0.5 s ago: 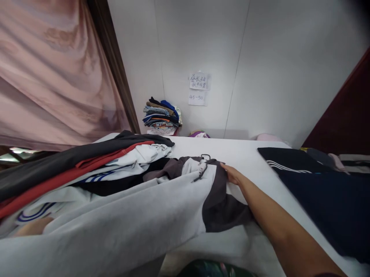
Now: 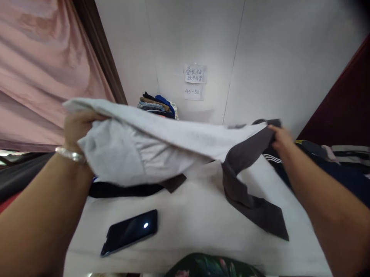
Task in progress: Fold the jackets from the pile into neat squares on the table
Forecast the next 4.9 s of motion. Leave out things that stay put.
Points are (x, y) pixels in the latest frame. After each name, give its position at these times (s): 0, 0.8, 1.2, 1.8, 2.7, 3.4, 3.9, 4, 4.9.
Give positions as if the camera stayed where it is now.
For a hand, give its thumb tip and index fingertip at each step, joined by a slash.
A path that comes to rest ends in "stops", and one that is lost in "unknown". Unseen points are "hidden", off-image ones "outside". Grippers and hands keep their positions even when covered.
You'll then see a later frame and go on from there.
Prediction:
white hooded jacket with gray sleeves: (182, 146) (222, 163) (220, 167) (224, 166) (221, 171) (224, 176) stops
right hand: (269, 125)/(269, 122) (259, 202)/(260, 189) (259, 203)/(258, 193) unknown

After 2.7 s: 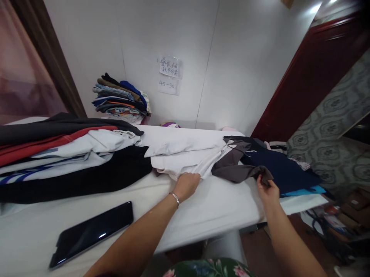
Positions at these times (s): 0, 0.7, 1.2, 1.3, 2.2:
left hand: (197, 178)/(196, 181) (199, 193)/(196, 189) (183, 176)/(179, 174) (183, 177)/(180, 174) (181, 171)/(181, 174)
right hand: (267, 178)/(269, 174) (233, 174)/(237, 165) (223, 182)/(220, 176) (222, 184)/(220, 177) (177, 181)/(174, 177)

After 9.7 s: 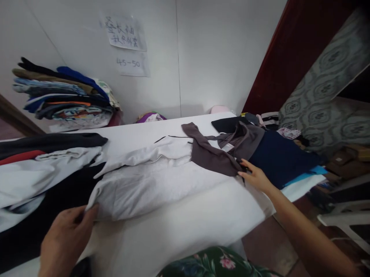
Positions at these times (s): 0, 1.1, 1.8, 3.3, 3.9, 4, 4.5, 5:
white hooded jacket with gray sleeves: (179, 171) (182, 185) (186, 181) (187, 177) (185, 174) (185, 174) (188, 171) (192, 170)
right hand: (240, 170)/(240, 159) (246, 167)/(247, 167) (242, 168)/(243, 170) (230, 179)/(224, 176) (231, 176)/(225, 169) stops

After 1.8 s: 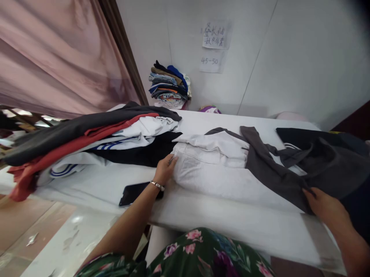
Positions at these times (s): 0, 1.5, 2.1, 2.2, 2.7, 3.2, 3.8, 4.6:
white hooded jacket with gray sleeves: (231, 169) (235, 165) (231, 163) (231, 163) (235, 162) (242, 161) (239, 161) (237, 163)
left hand: (176, 158)/(177, 159) (217, 160)/(219, 155) (249, 145)/(257, 141) (250, 142)/(258, 140) (258, 123)/(259, 123) (252, 137)/(256, 139) (211, 140)/(211, 142) (200, 164)/(199, 163)
right hand: (303, 189)/(304, 194) (283, 191)/(274, 185) (284, 190)/(278, 180) (284, 190)/(278, 179) (280, 189)/(278, 178) (281, 189)/(279, 179) (282, 190)/(279, 181) (317, 198)/(310, 193)

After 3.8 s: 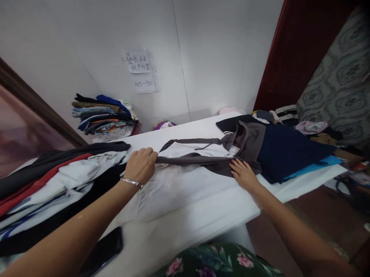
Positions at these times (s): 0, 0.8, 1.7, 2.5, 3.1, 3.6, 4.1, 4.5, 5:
white hooded jacket with gray sleeves: (191, 165) (189, 169) (189, 168) (189, 163) (189, 168) (190, 167) (190, 169) (185, 171) (190, 167)
left hand: (154, 160)/(157, 162) (156, 188)/(156, 187) (167, 175)/(168, 173) (194, 172)/(192, 163) (190, 181)/(186, 171) (179, 181)/(177, 172) stops
right hand: (232, 171)/(229, 165) (247, 166)/(244, 164) (250, 172)/(243, 165) (231, 179)/(229, 169) (224, 163)/(220, 154) (200, 183)/(197, 173) (174, 143)/(174, 142) (168, 152)/(164, 149) (167, 129)/(168, 124)

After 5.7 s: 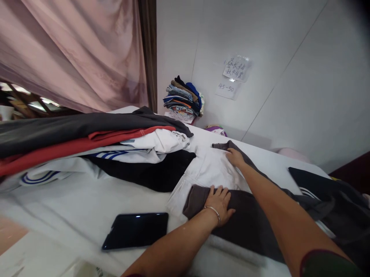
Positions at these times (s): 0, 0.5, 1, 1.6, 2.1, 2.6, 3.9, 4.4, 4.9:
white hooded jacket with gray sleeves: (240, 194) (244, 195) (246, 196) (242, 194) (244, 195) (250, 196) (246, 194) (246, 195) (242, 194)
right hand: (227, 151)/(226, 150) (230, 165)/(230, 158) (277, 190)/(277, 185) (281, 181)/(280, 182) (276, 182)/(276, 178) (246, 217)/(243, 200) (248, 215)/(244, 199) (247, 216)/(243, 200) (263, 161)/(258, 163)

